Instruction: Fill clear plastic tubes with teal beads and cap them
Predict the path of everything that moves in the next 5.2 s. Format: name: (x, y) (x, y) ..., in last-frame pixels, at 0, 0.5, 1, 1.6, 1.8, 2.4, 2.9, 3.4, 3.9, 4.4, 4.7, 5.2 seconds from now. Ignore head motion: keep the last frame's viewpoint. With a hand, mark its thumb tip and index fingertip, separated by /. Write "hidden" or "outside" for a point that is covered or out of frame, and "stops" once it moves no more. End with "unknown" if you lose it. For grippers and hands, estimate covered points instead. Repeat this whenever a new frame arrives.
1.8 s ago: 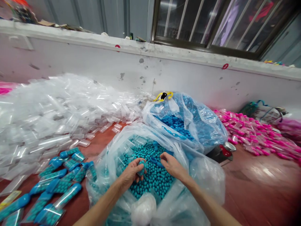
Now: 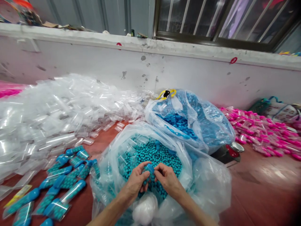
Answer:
clear plastic tube: (146, 178) (146, 180) (149, 179) (88, 173) hidden hidden hidden hidden hidden hidden hidden hidden
blue tube cap: (150, 169) (150, 171) (149, 167) (97, 163) (94, 163) hidden hidden hidden hidden hidden hidden hidden
clear plastic tube: hidden hidden hidden hidden hidden hidden (155, 155) (149, 161) (151, 157) (147, 166) (158, 163) (152, 163)
left hand: (153, 170)/(151, 163) (153, 172)/(152, 166) (153, 170)/(152, 163) (98, 165)/(99, 157) (93, 163)/(95, 154) (145, 164)/(145, 159) (162, 152)/(161, 153) (153, 158)/(152, 156) (153, 159)/(153, 155) (145, 169)/(148, 166) (161, 166)/(161, 166) (157, 159)/(158, 161)
right hand: (155, 171)/(154, 175) (157, 167)/(154, 159) (144, 186)/(149, 162) (151, 179)/(147, 167) (156, 174)/(152, 168) (160, 152)/(158, 148) (169, 162)/(164, 154) (168, 165)/(162, 157) (156, 160)/(152, 157) (169, 159)/(166, 158) (168, 165)/(164, 158) (168, 164)/(162, 158)

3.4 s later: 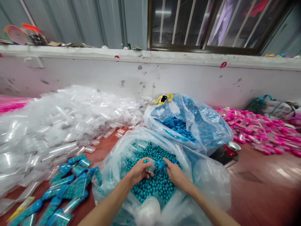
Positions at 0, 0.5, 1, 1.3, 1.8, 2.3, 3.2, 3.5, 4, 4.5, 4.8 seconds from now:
clear plastic tube: (150, 166) (151, 162) (148, 171) (159, 167) (153, 168) (150, 169) (150, 176) (150, 178) (151, 180) (152, 181) (152, 185)
blue tube cap: hidden hidden hidden (164, 165) (162, 166) (156, 164) (153, 167) (153, 168) (153, 169) (151, 169) (150, 172)
left hand: (154, 162)/(152, 161) (154, 163)/(153, 159) (147, 174)/(150, 171) (162, 170)/(162, 171) (157, 163)/(158, 166) (154, 165)/(154, 168) (154, 168)/(154, 162) (155, 168)/(154, 165) (154, 171)/(152, 168) (155, 171)/(155, 167) (155, 173)/(155, 170)
right hand: (169, 169)/(162, 161) (157, 164)/(152, 161) (169, 163)/(166, 162) (168, 169)/(165, 162) (168, 167)/(162, 162) (161, 164)/(154, 158) (159, 167)/(156, 172) (159, 172)/(156, 177) (157, 170)/(153, 167) (148, 185)/(149, 165) (145, 190)/(149, 167)

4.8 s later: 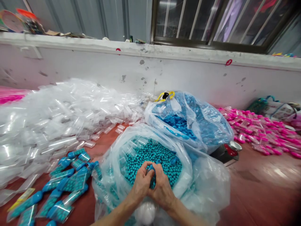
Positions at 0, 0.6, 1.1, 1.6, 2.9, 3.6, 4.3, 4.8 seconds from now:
blue tube cap: (150, 168) (96, 164) hidden hidden hidden hidden hidden hidden
clear plastic tube: hidden hidden hidden hidden (146, 160) (148, 163) (149, 173) (147, 174)
blue tube cap: hidden hidden hidden hidden hidden (154, 157) (153, 164) (150, 165)
left hand: (156, 169)/(156, 166) (95, 165)/(97, 157) (124, 168)/(127, 170) (134, 170)/(137, 169) (152, 163)/(153, 162) (153, 163)/(151, 160) (154, 166)/(153, 162) (153, 168)/(152, 161)
right hand: (145, 185)/(150, 163) (159, 169)/(156, 165) (166, 162)/(160, 163) (164, 159)/(163, 160) (156, 161)/(152, 159) (158, 157)/(154, 154) (157, 163)/(156, 167) (155, 167)/(153, 174)

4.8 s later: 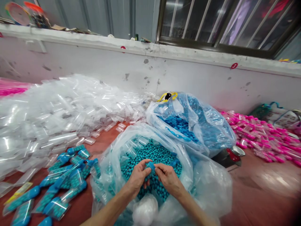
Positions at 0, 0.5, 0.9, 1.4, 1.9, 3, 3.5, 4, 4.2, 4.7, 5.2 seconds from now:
clear plastic tube: (147, 175) (146, 180) (150, 177) (152, 183) (137, 180) hidden hidden hidden hidden hidden hidden
blue tube cap: (150, 166) (150, 170) (149, 166) (152, 170) (140, 168) hidden hidden hidden hidden hidden hidden
clear plastic tube: hidden hidden hidden hidden hidden (131, 160) (145, 165) (154, 163) (157, 162) (150, 166) (155, 163)
left hand: (153, 169)/(152, 162) (152, 170)/(151, 165) (152, 168)/(153, 162) (154, 172)/(155, 170) (142, 165)/(143, 165) (132, 161)/(132, 159) (145, 167)/(146, 164) unknown
right hand: (155, 168)/(153, 175) (158, 170)/(155, 158) (144, 192)/(149, 161) (144, 190)/(152, 167) (135, 195)/(143, 161) (133, 167)/(132, 163) (171, 164)/(172, 167) (163, 159)/(163, 155) (166, 158)/(164, 150) (167, 163)/(161, 155) (167, 163)/(164, 159)

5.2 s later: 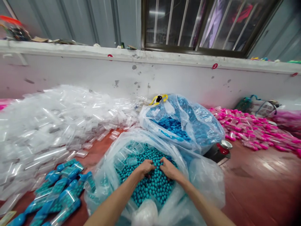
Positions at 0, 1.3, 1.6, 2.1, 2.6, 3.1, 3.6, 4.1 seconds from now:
clear plastic tube: (151, 168) (144, 175) (144, 178) (145, 180) (147, 185) (145, 180) (149, 182) (149, 187)
blue tube cap: hidden (151, 164) (148, 169) (148, 171) (150, 174) (150, 171) (152, 170) (148, 174)
left hand: (157, 168)/(154, 167) (149, 169)/(148, 165) (149, 171)/(148, 164) (152, 171)/(150, 166) (151, 172)/(150, 175) (154, 173)/(150, 167) (156, 172)/(152, 163) (154, 175)/(153, 171)
right hand: (163, 166)/(159, 162) (154, 167)/(148, 165) (153, 170)/(149, 177) (154, 173)/(149, 176) (156, 179)/(151, 175) (154, 176)/(153, 164) (145, 197)/(151, 161) (144, 199)/(147, 164)

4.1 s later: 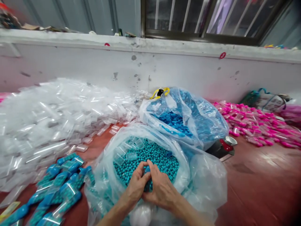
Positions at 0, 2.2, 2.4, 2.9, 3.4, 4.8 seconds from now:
left hand: (154, 171)/(152, 167) (148, 201)/(152, 182) (155, 195)/(157, 181) (155, 181)/(159, 177) (172, 195)/(180, 192) (137, 176)/(143, 165)
right hand: (143, 194)/(147, 160) (199, 192)/(199, 185) (188, 175)/(186, 170) (197, 175)/(193, 169) (170, 165)/(165, 167) (151, 157)/(148, 158)

